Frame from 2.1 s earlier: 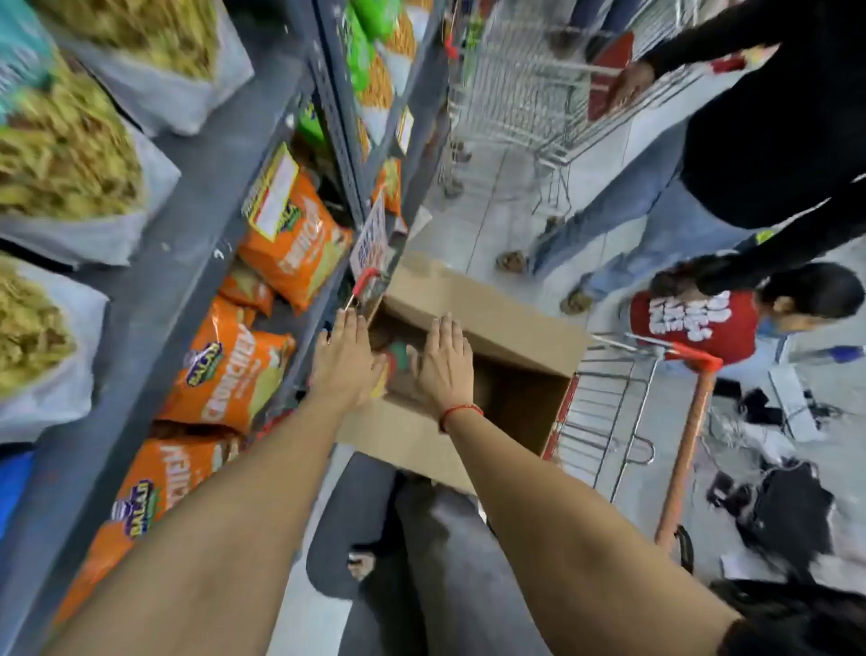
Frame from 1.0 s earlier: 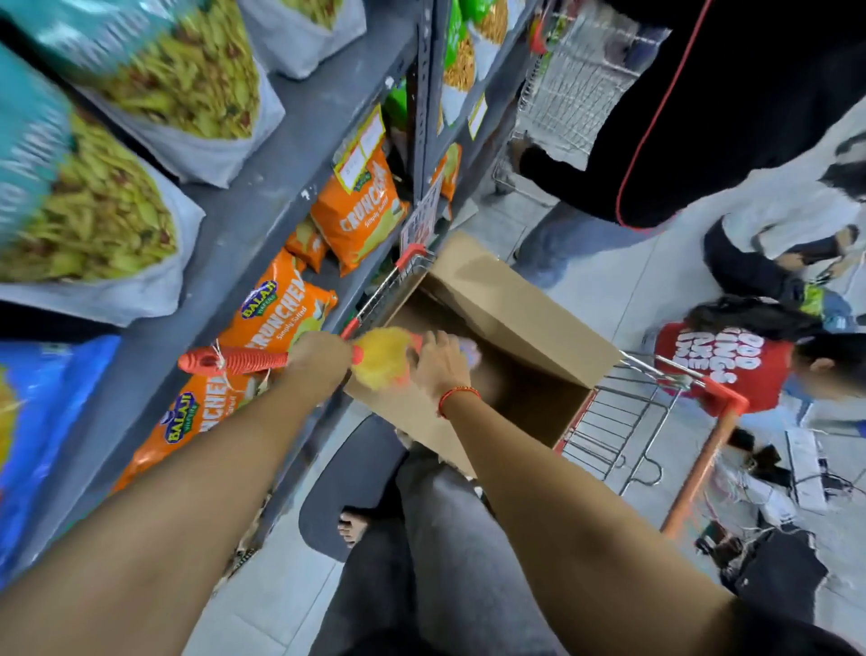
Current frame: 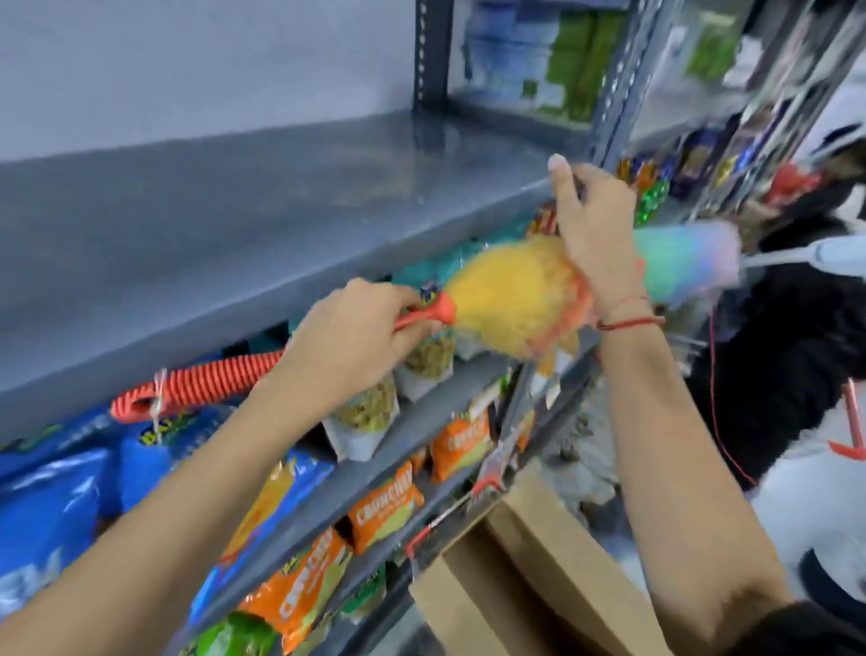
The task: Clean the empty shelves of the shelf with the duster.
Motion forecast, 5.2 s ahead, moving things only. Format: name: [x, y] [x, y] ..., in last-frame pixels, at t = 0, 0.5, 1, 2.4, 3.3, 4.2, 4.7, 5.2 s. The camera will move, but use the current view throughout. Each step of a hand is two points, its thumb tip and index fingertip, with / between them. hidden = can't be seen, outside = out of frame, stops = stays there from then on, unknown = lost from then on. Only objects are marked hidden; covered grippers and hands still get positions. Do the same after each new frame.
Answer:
rainbow duster with red handle: [480, 303] [288, 197] [385, 165] [321, 191] [180, 199] outside outside outside
left hand: [444, 318]/[426, 317] [262, 205]/[249, 252] [362, 170]/[329, 206] [293, 196]/[244, 225] [127, 192]/[87, 206] outside outside outside
right hand: [558, 154]/[558, 204] [448, 57]/[444, 105] [512, 87]/[496, 116] [375, 186]/[375, 200] [349, 197]/[347, 217] [195, 238]/[196, 257] [112, 257]/[142, 298] outside

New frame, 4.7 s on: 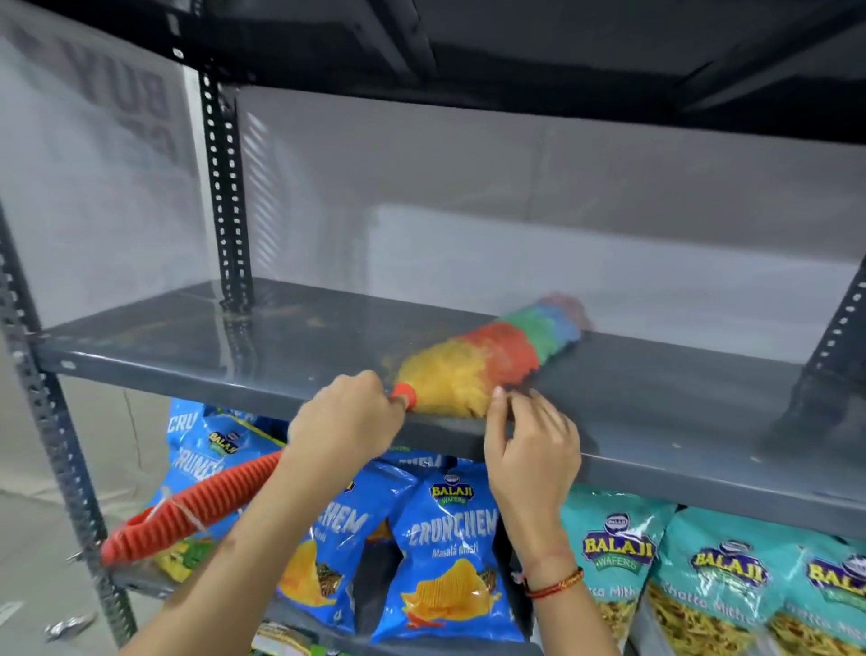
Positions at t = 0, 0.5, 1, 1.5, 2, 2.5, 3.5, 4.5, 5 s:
rainbow duster with red handle: [425, 385] [334, 394] [100, 367] [74, 379] [47, 383] [22, 378] [26, 362] [23, 387] [13, 360]
left hand: [413, 384]/[371, 415] [315, 396]/[263, 442] [78, 373]/[38, 402] [44, 386]/[2, 437] [12, 390]/outside outside outside outside outside
right hand: [503, 392]/[499, 417] [426, 379]/[427, 383] [327, 364]/[335, 371] [230, 406]/[278, 392] [262, 371]/[271, 361] [220, 363]/[244, 344] [189, 381]/[224, 351] stops

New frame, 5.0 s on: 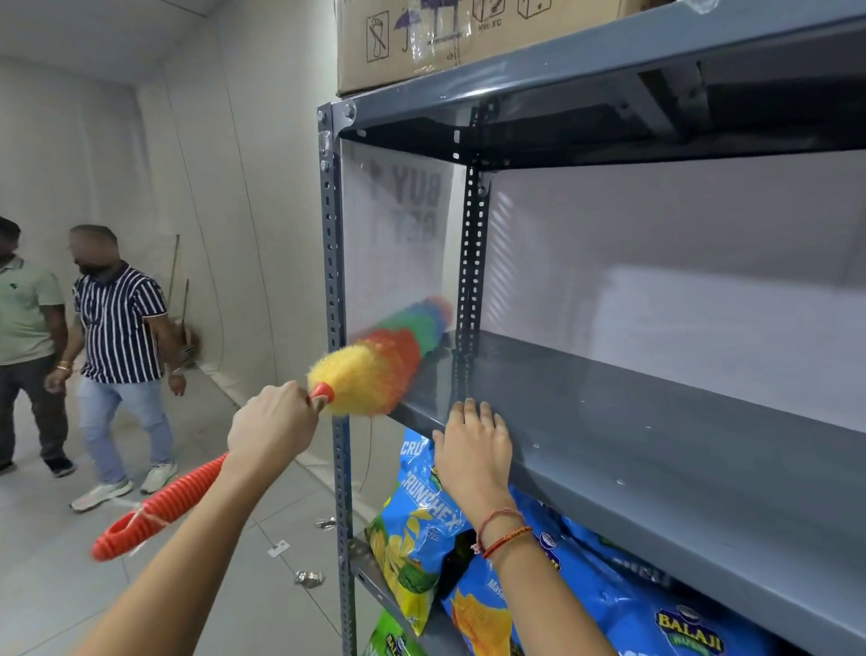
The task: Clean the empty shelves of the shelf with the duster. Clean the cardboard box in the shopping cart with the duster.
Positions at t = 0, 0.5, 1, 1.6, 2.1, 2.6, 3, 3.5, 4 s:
rainbow duster with red handle: [338, 385] [456, 409] [381, 393] [342, 386] [479, 415] [782, 554] outside outside outside
left hand: [322, 387]/[300, 411] [436, 415]/[415, 443] [370, 397]/[347, 412] [328, 388]/[308, 412] [465, 415]/[420, 445] [763, 555]/[674, 558] outside outside outside
right hand: [437, 424]/[462, 398] [527, 373]/[531, 368] [487, 388]/[499, 392] [453, 420]/[465, 432] [589, 393]/[606, 398] outside outside unknown

